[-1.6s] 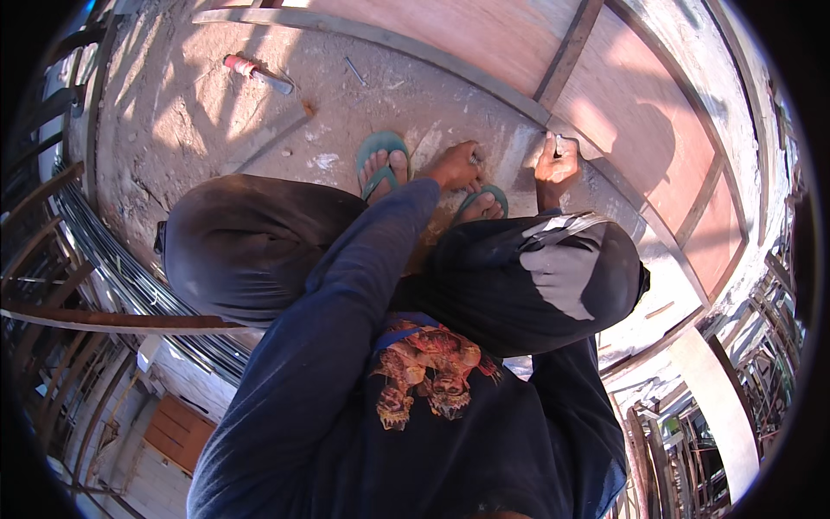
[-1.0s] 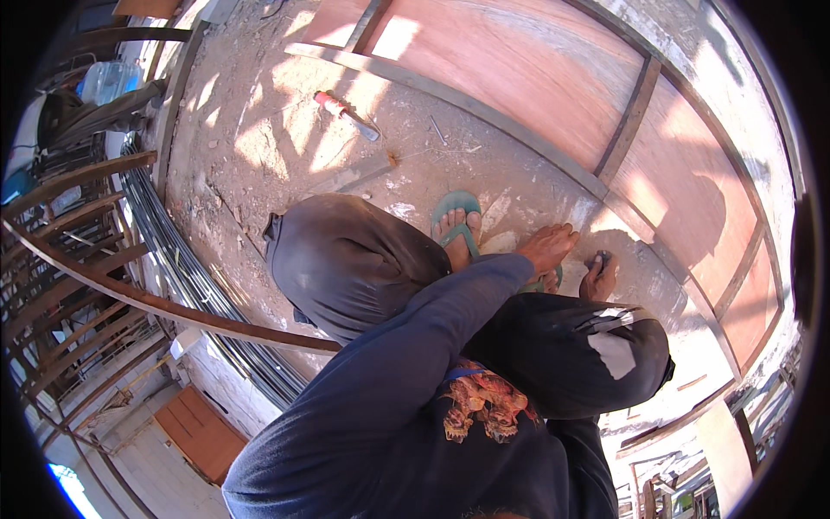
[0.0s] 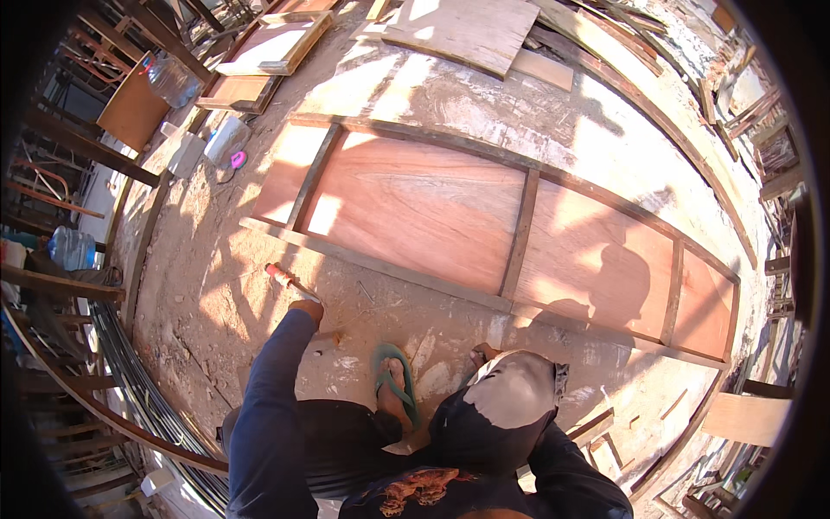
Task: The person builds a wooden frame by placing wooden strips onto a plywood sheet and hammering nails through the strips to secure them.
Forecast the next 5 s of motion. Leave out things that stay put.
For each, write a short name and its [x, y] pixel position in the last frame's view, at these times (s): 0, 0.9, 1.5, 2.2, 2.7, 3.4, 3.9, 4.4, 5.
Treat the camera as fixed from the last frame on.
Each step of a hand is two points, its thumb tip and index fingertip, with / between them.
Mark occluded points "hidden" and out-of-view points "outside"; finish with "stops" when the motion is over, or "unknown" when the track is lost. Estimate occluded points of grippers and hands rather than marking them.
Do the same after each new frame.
bunch of nails: hidden [499, 301] [485, 274] [478, 275] [467, 271] [452, 258] [460, 261] [436, 272] [425, 223]
small bunch of nails: [517, 353] [554, 367] hidden hidden hidden [595, 402] hidden hidden hidden
short dark wooden batten: [590, 428] [590, 428] [590, 428] [590, 428] [590, 428] [590, 428] [563, 444] [569, 446] [569, 443]
left hand: [319, 323]/[313, 319] [529, 321]/[538, 257] [496, 291]/[493, 244] [490, 291]/[510, 230] [480, 288]/[503, 251] [468, 276]/[472, 258] [475, 279]/[482, 264] [463, 266]/[473, 255] [437, 196]/[445, 194]
right hand: [473, 352]/[477, 355] [548, 352]/[568, 329] [537, 348]/[543, 326] [533, 339]/[555, 313] [513, 338]/[532, 317] [591, 389]/[599, 396] [540, 443]/[556, 458] stops

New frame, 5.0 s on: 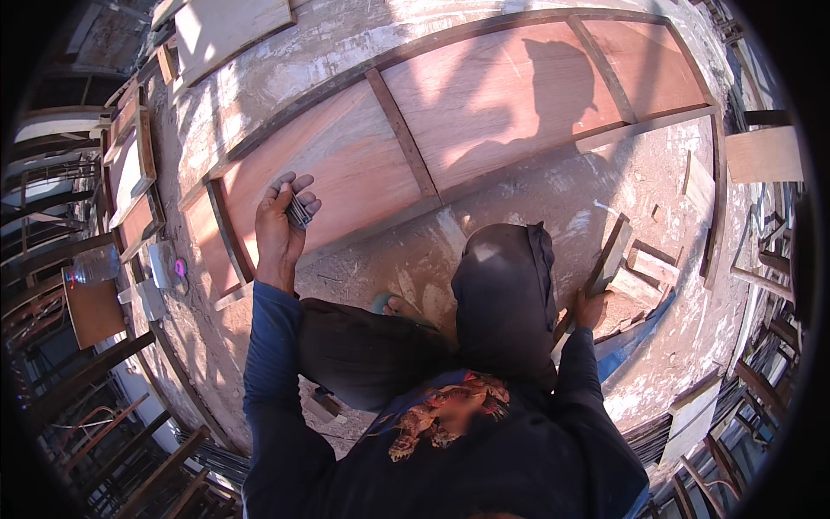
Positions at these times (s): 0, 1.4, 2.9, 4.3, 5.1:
bunch of nails: [297, 210] [362, 186] hidden hidden hidden
small pale plywood offcut: [699, 184] [699, 184] [699, 184] [699, 184] [737, 178]
left hand: [285, 185]/[292, 174] [387, 174]/[397, 181] [251, 137]/[246, 151] [319, 178]/[315, 184] [315, 213]/[311, 221]
right hand: [581, 289]/[608, 292] [477, 223]/[461, 193] [679, 287]/[693, 285] [687, 220]/[685, 225] [743, 198]/[734, 197]

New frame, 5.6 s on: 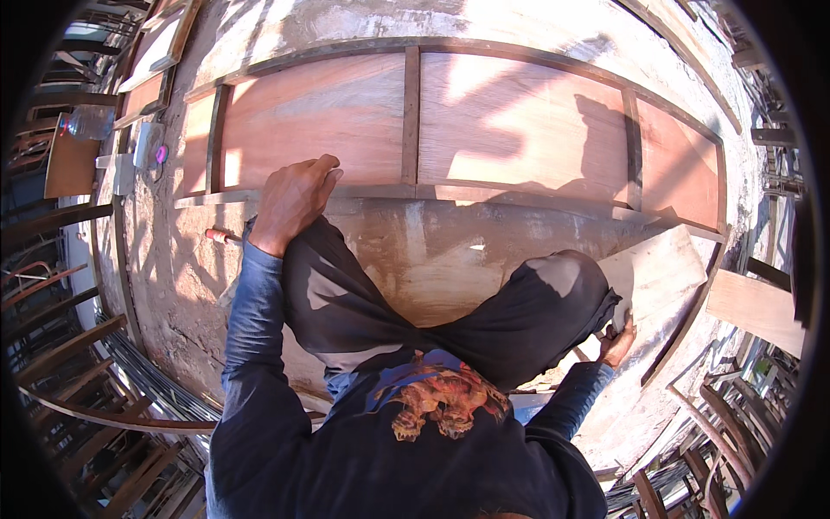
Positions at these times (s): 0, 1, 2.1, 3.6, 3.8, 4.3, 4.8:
left hand: [340, 173]/[334, 166] [281, 224]/[277, 204] [305, 313]/[304, 299] [215, 423]/[217, 410] [213, 432]/[218, 418] [164, 415]/[177, 411] [120, 361]/[138, 363]
right hand: [631, 312]/[627, 309] [606, 292]/[606, 288] [590, 318]/[600, 318] [491, 259]/[521, 288] [378, 303]/[476, 325] [370, 328]/[430, 314] [467, 197]/[539, 244]

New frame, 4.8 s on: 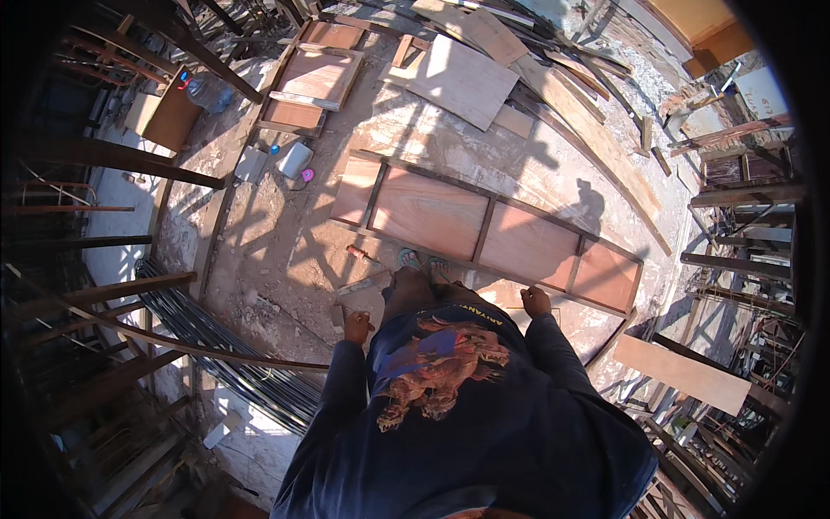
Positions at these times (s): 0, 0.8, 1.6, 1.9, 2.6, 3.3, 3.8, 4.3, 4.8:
left hand: [368, 312]/[370, 315] [363, 244]/[367, 245] [425, 76]/[422, 78] [400, 158]/[399, 164] [540, 208]/[542, 210] [549, 174]/[550, 175] [568, 168]/[569, 168] [563, 173]/[564, 171] [556, 180]/[559, 179]
right hand: [521, 289]/[526, 295] [513, 265]/[515, 271] [554, 109]/[556, 121] [573, 134]/[583, 145] [520, 56]/[526, 61] [526, 49]/[537, 52] [511, 55]/[521, 56] [521, 54]/[530, 55] [523, 61]/[532, 64]

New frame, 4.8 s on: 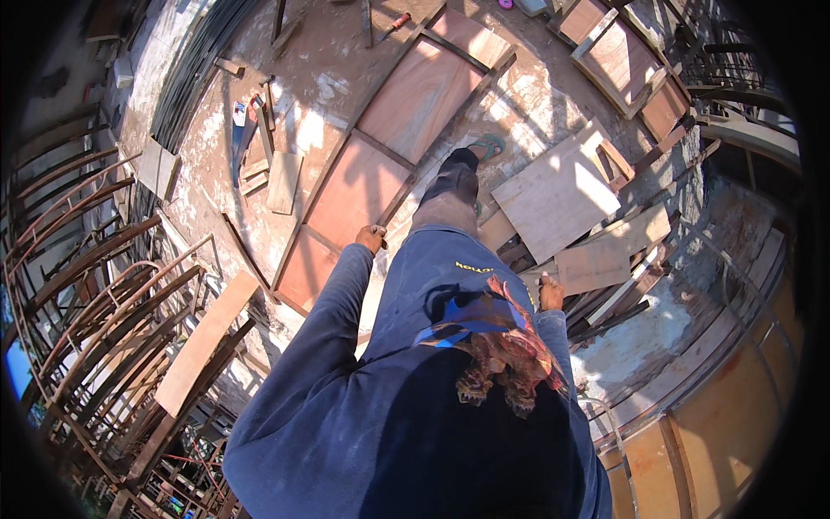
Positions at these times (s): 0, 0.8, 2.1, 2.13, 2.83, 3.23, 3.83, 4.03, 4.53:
narrow tan plywood piece: [527, 341] [527, 341] [527, 341] [527, 341] [534, 332] [530, 332] [514, 353] [518, 345] [522, 303]
left hand: [386, 229]/[388, 235] [410, 56]/[404, 62] [507, 222]/[505, 216] [500, 214]/[498, 207] [460, 196]/[455, 189] [455, 206]/[450, 199] [444, 229]/[445, 221] [452, 240]/[448, 230] [451, 231]/[446, 222]
right hand: [545, 272]/[537, 282] [496, 295]/[484, 302] [472, 286]/[464, 286] [474, 286]/[466, 286] [546, 320]/[542, 317] [545, 322]/[544, 320] [513, 357]/[511, 354] [504, 348]/[506, 353] [523, 326]/[521, 321]

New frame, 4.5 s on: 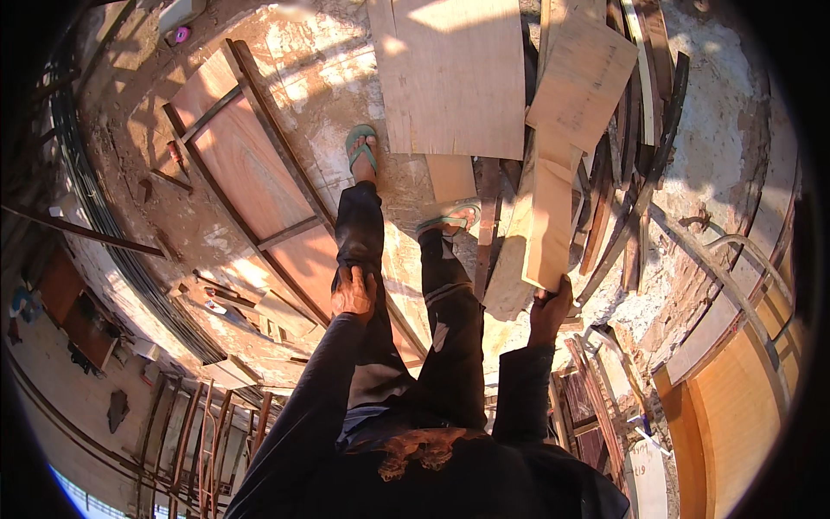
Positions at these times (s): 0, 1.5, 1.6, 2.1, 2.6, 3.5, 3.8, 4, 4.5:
narrow tan plywood piece: [550, 221] [339, 229] [337, 223] [328, 214] [334, 215] [341, 217] [374, 192] [450, 158] [573, 143]
long dark wooden strip: [589, 172] [589, 172] [589, 172] [578, 170] [615, 172] [648, 281] [610, 266] [608, 300] [622, 289]
left hand: [371, 276]/[359, 273] [338, 259]/[326, 262] [339, 256]/[324, 257] [343, 254]/[324, 251] [354, 258]/[334, 255] [349, 240]/[332, 242] [372, 216]/[362, 218] [432, 183]/[421, 184] [555, 307]/[542, 290]
right hand: [562, 276]/[556, 269] [529, 163]/[531, 169] [555, 168]/[559, 173] [577, 190]/[589, 189] [636, 219]/[642, 212] [635, 353]/[628, 350] [574, 374]/[569, 366] [565, 387]/[558, 380] [539, 399]/[541, 366]

